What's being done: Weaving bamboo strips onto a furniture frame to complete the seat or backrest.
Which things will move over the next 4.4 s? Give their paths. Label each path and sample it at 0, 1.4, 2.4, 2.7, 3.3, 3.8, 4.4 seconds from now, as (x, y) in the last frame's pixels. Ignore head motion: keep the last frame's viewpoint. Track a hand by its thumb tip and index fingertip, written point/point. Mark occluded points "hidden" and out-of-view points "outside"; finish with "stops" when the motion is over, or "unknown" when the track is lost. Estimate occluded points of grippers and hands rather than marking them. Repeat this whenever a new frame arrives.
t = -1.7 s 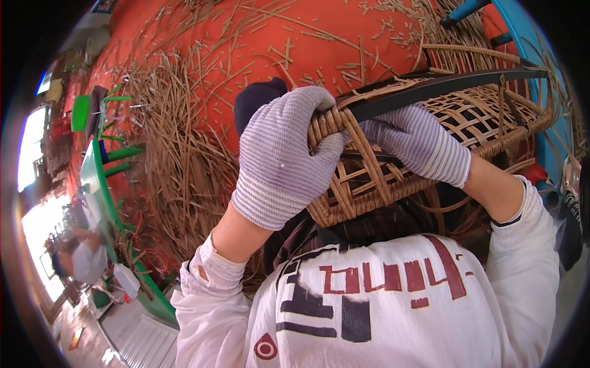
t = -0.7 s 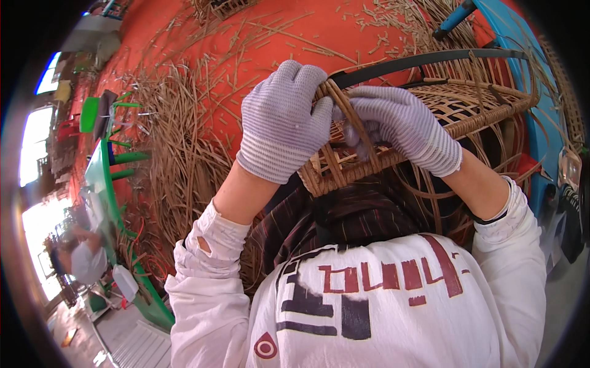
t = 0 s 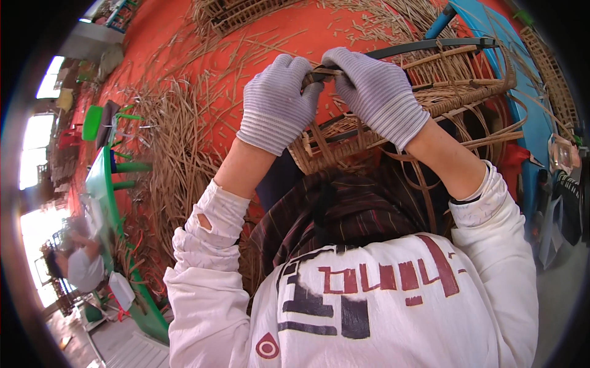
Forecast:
woven wicker basket frame with black rim: (401, 106) (403, 97) (410, 105) (407, 97) (400, 92) (394, 101) (382, 106)
left hand: (321, 85)/(307, 75) (317, 83)/(305, 74) (321, 96)/(313, 82) (328, 105)/(318, 87) (328, 106)/(327, 87) (328, 116)/(333, 101) (338, 122)/(340, 110)
right hand: (339, 77)/(333, 61) (401, 41)/(361, 58) (340, 96)/(341, 80) (352, 116)/(347, 101) (355, 118)/(346, 98) (365, 82)/(368, 66) (343, 87)/(344, 84)

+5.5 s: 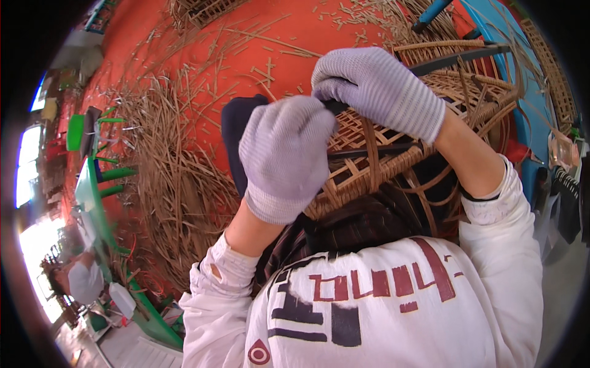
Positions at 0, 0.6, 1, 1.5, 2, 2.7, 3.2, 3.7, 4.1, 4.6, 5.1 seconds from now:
woven wicker basket frame with black rim: (401, 133) (391, 89) (385, 66) (380, 65) (390, 64) (369, 43) (396, 57) (387, 61) (366, 77) (360, 80) (352, 87)
gray pneumatic staple gun: hidden hidden hidden hidden hidden (547, 215) (562, 200) hidden (433, 44) (371, 11) (366, 18)
left hand: (322, 134)/(331, 120) (273, 54)/(267, 53) (260, 37)/(259, 36) (257, 37)/(254, 37) (258, 38)/(253, 41) (214, 34)/(216, 36) (259, 27)/(254, 32) (267, 27)/(263, 33) (273, 24)/(266, 27) (276, 13)/(268, 18) (272, 13)/(266, 18)
right hand: (322, 90)/(322, 85) (332, 93)/(337, 81) (273, 53)/(288, 18) (270, 52)/(284, 32) (272, 57)/(280, 32) (543, 174)/(551, 176) (551, 196)/(560, 196) unknown

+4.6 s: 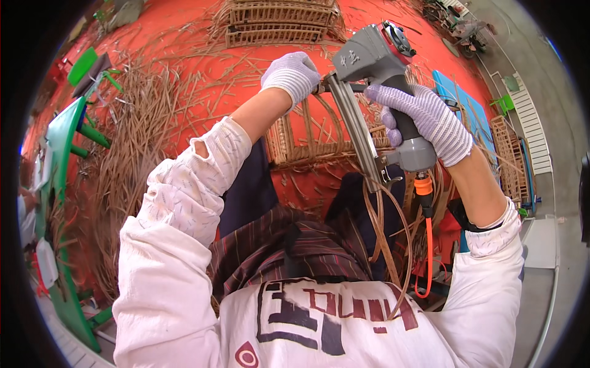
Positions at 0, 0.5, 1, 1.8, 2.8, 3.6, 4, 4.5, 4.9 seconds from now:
woven wicker basket frame with black rim: (346, 143) (339, 144) (374, 133) (386, 144) (372, 138) (377, 141) (380, 142) stops
gray pneumatic staple gun: (385, 99) (381, 101) (477, 188) hidden hidden hidden hidden hidden hidden
left hand: (315, 73)/(306, 73) (314, 72)/(306, 73) (297, 68)/(292, 73) (320, 81)/(309, 85) (302, 71)/(291, 74) (310, 101)/(304, 96) (309, 110)/(308, 95) (314, 109)/(315, 95) (314, 109)/(313, 93)
right hand: (371, 92)/(378, 105) (367, 94)/(368, 104) (470, 184)/(469, 189) (495, 222)/(502, 220) (309, 112)/(307, 101) (318, 118)/(320, 110) (325, 120)/(328, 114) (324, 123)/(323, 112) (322, 126)/(320, 115)

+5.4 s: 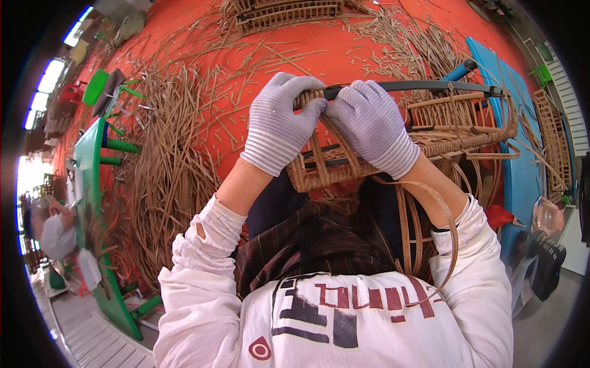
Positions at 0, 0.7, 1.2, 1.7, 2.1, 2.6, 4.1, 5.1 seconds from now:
woven wicker basket frame with black rim: (406, 136) (408, 136) (395, 143) (392, 138) (393, 135) (403, 128) (396, 126) (397, 113)
left hand: (321, 102)/(319, 85) (320, 98)/(316, 88) (318, 95)/(318, 85) (329, 99)/(313, 82) (323, 96)/(306, 86) (317, 87)/(309, 83) (320, 82)/(308, 80) (279, 68)/(278, 68)
right hand: (336, 118)/(333, 107) (339, 113)/(335, 101) (333, 95)/(334, 83) (319, 83)/(320, 76) (354, 71)/(352, 65) (338, 110)/(333, 85) (344, 109)/(330, 87) (520, 260)/(525, 260)

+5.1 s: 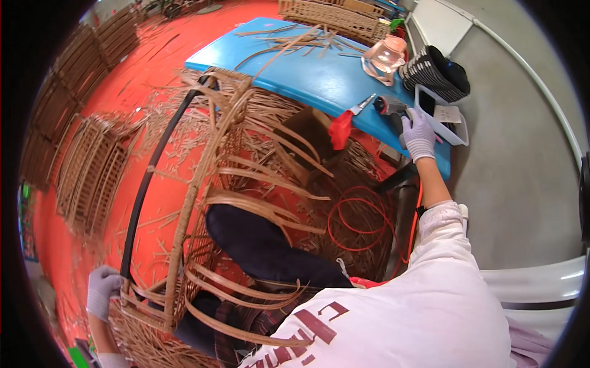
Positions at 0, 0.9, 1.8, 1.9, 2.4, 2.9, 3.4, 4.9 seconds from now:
woven wicker basket frame with black rim: (189, 202) (175, 235) (165, 262) (165, 262) (164, 258) (162, 264) (164, 261) (166, 249)
gray pneumatic staple gun: (396, 118) (388, 76) (131, 246) (131, 246) (124, 249) (128, 244) (123, 245) (132, 220)
left hand: (117, 280)/(118, 279) (127, 275)/(127, 277) (125, 261)/(125, 265) (125, 261)/(125, 265) (124, 258)/(128, 258) (122, 259)/(125, 260) (122, 258)/(125, 258) (135, 279)/(131, 277)
right hand: (403, 117)/(408, 110) (394, 66)/(395, 71) (130, 288)/(138, 272) (129, 287)/(137, 272) (124, 287)/(134, 273) (132, 285)/(135, 268) (120, 279)/(133, 266) (123, 251)/(134, 240)

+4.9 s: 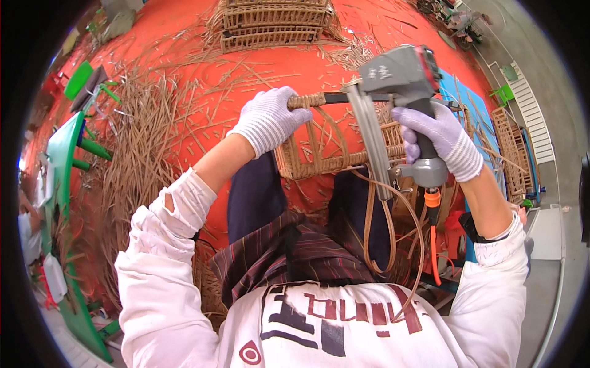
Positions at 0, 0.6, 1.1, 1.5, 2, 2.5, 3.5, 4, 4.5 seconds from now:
woven wicker basket frame with black rim: (364, 143) (366, 131) (352, 134) (351, 128) (360, 138) (377, 143) (372, 141) (372, 140) (379, 141)
gray pneumatic staple gun: (404, 110) (471, 224) (479, 254) (478, 256) (478, 256) hidden hidden hidden hidden
pink-handled cutting pliers: hidden (505, 274) (505, 274) (494, 283) (510, 271) (403, 115) (353, 109) (354, 109) (455, 103)
left hand: (308, 114)/(294, 106) (274, 98)/(272, 89) (254, 94)/(253, 85) (250, 87)/(248, 78) (284, 104)/(283, 91) (312, 116)/(297, 101) (324, 117)/(309, 104) stops
right hand: (398, 114)/(397, 119) (466, 241)/(475, 237) (492, 256)/(492, 261) (476, 284)/(477, 294) (497, 280)/(492, 281) (411, 129)/(415, 99) (369, 110)/(348, 90) (364, 112)/(350, 89) (443, 112)/(447, 90)

